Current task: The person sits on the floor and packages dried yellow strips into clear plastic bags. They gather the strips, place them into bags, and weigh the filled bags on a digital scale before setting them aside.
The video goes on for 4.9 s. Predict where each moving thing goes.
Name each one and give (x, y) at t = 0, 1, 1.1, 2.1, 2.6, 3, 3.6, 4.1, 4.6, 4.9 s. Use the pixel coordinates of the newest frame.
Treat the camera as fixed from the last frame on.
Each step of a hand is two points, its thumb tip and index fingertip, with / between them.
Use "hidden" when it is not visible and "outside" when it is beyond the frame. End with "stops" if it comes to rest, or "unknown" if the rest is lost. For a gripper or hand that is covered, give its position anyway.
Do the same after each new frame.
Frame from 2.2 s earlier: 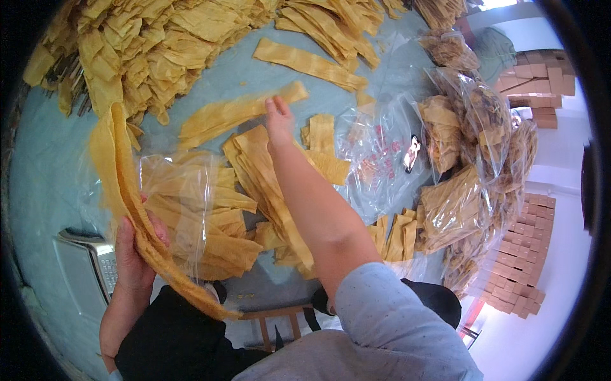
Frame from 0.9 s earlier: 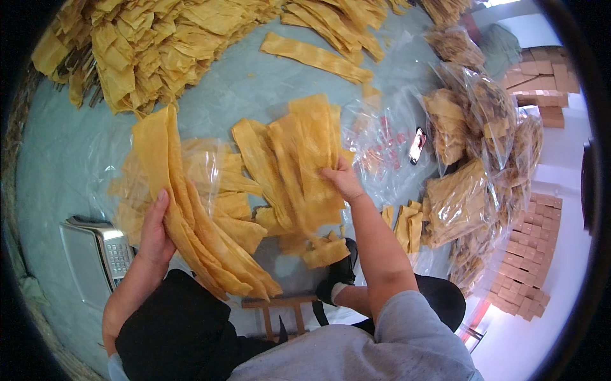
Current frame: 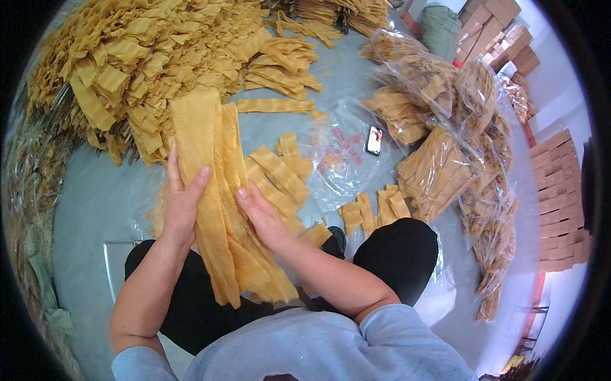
clear plastic bag of yellow strips: (191, 197) (182, 210) (181, 206) (191, 213) (192, 213) (193, 213) (192, 215) (184, 187) (181, 213) (184, 196)
bundle of long yellow strips: (221, 200) (255, 218) (251, 218) (215, 241) (215, 241) (215, 241) hidden hidden hidden hidden
bundle of folded yellow strips: (275, 179) (275, 179) (275, 179) (269, 186) (267, 175) (270, 177) (203, 162) (205, 178) (237, 195) (226, 212)
left hand: (206, 167)/(184, 143) (214, 209)/(208, 196) (207, 200)/(205, 194) (201, 223)/(203, 222) (200, 224)/(202, 223) (201, 223)/(203, 222) (199, 198)/(198, 185) (188, 174)/(199, 171) (206, 214)/(202, 212) (202, 197)/(203, 198)
right hand: (234, 195)/(229, 178) (265, 238)/(269, 214) (262, 238)/(266, 213) (277, 190)/(278, 182) (284, 161)/(284, 146) (262, 193)/(263, 172) (238, 188)/(227, 168) (202, 195)/(211, 171) (254, 210)/(250, 190) (229, 218)/(219, 200)

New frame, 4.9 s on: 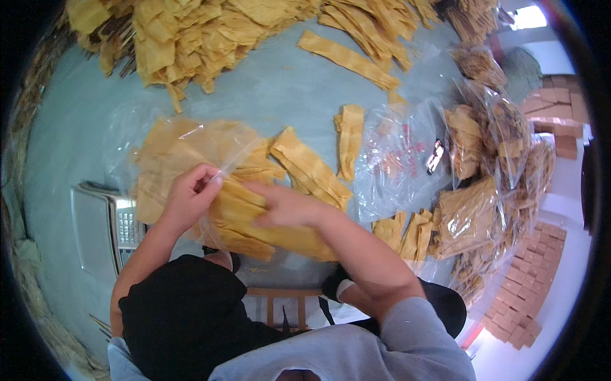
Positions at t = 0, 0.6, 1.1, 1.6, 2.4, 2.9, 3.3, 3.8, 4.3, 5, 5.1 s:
clear plastic bag of yellow strips: (189, 171) (190, 181) (196, 179) (197, 177) (192, 178) (194, 179) (188, 181) (194, 178) (189, 177) (173, 160) (158, 165)
bundle of folded yellow strips: (253, 211) (221, 226) (221, 226) (221, 226) (221, 226) (221, 226) (221, 226) (226, 216) hidden hidden hidden
flat folded yellow strip: (310, 170) (310, 174) (394, 198) (410, 242) (410, 232) stops
broken yellow strip scraps: (322, 236) (322, 236) (322, 236) (322, 236) (299, 232) (300, 174) (312, 161) stops
left hand: (220, 181)/(220, 180) (207, 186)/(210, 184) (205, 186)/(208, 183) (202, 182)/(205, 179) (200, 182)/(203, 180) (203, 185)/(206, 183) (207, 185)/(210, 181) (209, 211)/(203, 195) (200, 233)/(199, 223) (186, 203)/(202, 200) (183, 200)/(198, 195)
right hand: (255, 224)/(243, 184) (308, 189)/(314, 165) (396, 203)/(394, 195) (410, 244)/(410, 239) (308, 262)/(304, 255) (304, 191)/(304, 180) (302, 187)/(310, 175) (283, 193)/(271, 196) (289, 210)/(295, 199) (187, 202)/(180, 184) (189, 198)/(182, 180)

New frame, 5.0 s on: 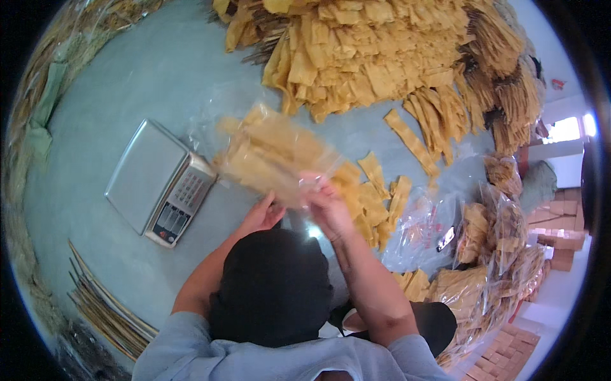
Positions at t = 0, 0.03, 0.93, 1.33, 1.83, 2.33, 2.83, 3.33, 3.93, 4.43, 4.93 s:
clear plastic bag of yellow strips: (275, 155) (275, 152) (290, 159) (287, 159) (254, 152) (268, 149) stops
loose heap of yellow strips: (436, 119) (436, 119) (436, 119) (436, 119) (436, 119) (436, 119) (436, 119) (436, 119) (432, 125) (417, 140) (389, 171)
left hand: (271, 194)/(281, 199) (271, 190)/(280, 193) (176, 168)/(172, 158) (207, 117)/(207, 123) (179, 140)/(181, 139) (238, 76)/(231, 57) (398, 185)/(404, 172) (354, 134)/(354, 126) (365, 130)/(365, 117) stops
right hand: (311, 191)/(308, 176) (316, 189)/(312, 174) (358, 209)/(358, 207) (353, 176)/(352, 176) (298, 182)/(309, 172) (423, 237)/(425, 228) (432, 269)/(432, 251) (417, 191)/(427, 179) (442, 127)/(454, 117) (424, 167)/(426, 149) (448, 138)/(458, 130)

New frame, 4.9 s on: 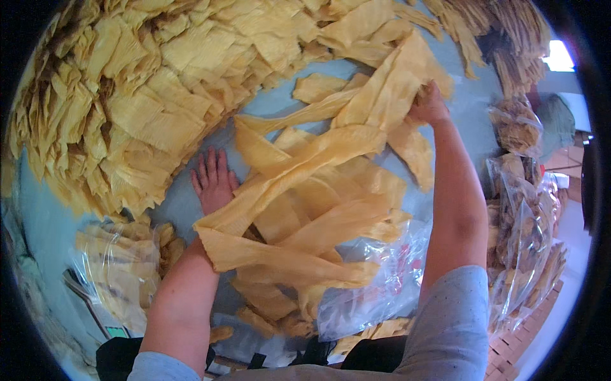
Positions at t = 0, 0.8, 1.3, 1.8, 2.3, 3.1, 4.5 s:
clear plastic bag of yellow strips: (119, 267) (119, 267) (119, 267) (119, 267) (119, 267) (119, 267) (129, 288)
loose heap of yellow strips: (325, 181) (295, 204) (272, 251) (280, 239) stops
twisted long yellow strips: (277, 205) (267, 210) (253, 297) (250, 310) (255, 314) outside (205, 318)
creased yellow strip: hidden hidden (349, 238) (339, 249) stops
left hand: (234, 172)/(224, 150) (216, 207)/(217, 190) (160, 276)/(164, 264) (192, 339)/(198, 328) (210, 328)/(206, 311) outside (140, 312)/(139, 300)
right hand: (418, 102)/(433, 82) (359, 171)/(363, 156) (341, 281)/(351, 256) (337, 352)/(333, 338) (374, 338)/(373, 325) outside (275, 322)/(263, 300)

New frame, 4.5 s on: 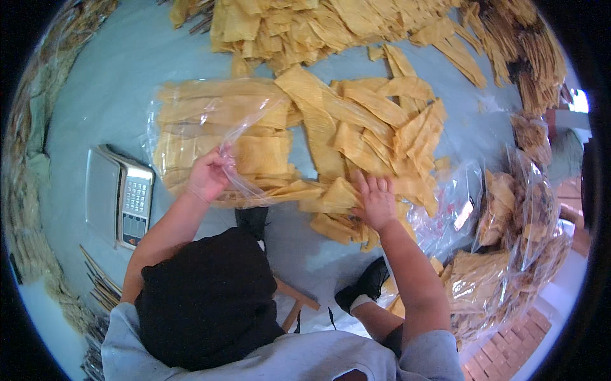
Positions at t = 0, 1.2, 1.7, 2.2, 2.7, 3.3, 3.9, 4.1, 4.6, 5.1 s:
clear plastic bag of yellow strips: (218, 138) (207, 124) (221, 134) (217, 137) (217, 134) (203, 137) (190, 131) (195, 134) (214, 142) (202, 149)
twisted long yellow strips: (291, 190) (242, 142) (273, 184) (293, 187) (293, 187) hidden hidden hidden hidden hidden
bunch of wide yellow strips: (377, 162) (377, 162) (377, 162) (380, 164) (343, 170) (325, 195) (244, 156) (225, 158) hidden hidden
left hand: (226, 159)/(231, 147) (246, 171)/(248, 161) (245, 167)/(246, 164) (239, 159)/(240, 156) (292, 171)/(294, 133) (245, 150)/(245, 135) (256, 152)/(264, 138) (250, 159)/(258, 144) (138, 131)/(135, 129) (166, 184)/(172, 180)
right hand: (357, 211)/(360, 175) (225, 166)/(227, 159) (269, 173)/(282, 140) (375, 173)/(390, 151) (372, 193)/(374, 162) (345, 205)/(343, 176) (263, 156)/(251, 133) (236, 161)/(227, 146) (309, 155)/(329, 134) (274, 140)/(281, 149)

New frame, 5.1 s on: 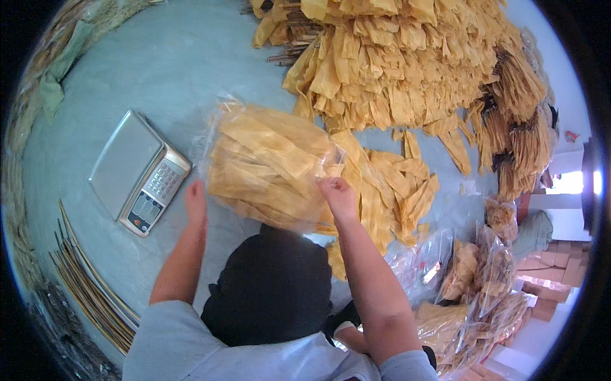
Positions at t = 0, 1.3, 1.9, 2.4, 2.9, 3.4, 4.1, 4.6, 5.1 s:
clear plastic bag of yellow strips: (270, 167) (118, 152) (130, 145) stops
long wide yellow strip: (358, 181) hidden hidden hidden (348, 191) (329, 185) (336, 210) (344, 207) (350, 207)
left hand: (206, 182)/(208, 181) (141, 183)/(144, 177) (193, 210)/(197, 211) (263, 248)/(269, 247) (277, 202)/(280, 202) (300, 182)/(299, 178) (313, 184)/(310, 182) (324, 183)/(320, 181) (334, 190)/(329, 188)
right hand: (331, 181)/(331, 189) (134, 176)/(134, 167) (169, 173)/(166, 160) (334, 224)/(324, 218) (354, 225)/(358, 219) (322, 193)/(329, 186) (430, 285)/(430, 287) (446, 261)/(449, 260) (426, 206)/(431, 203)

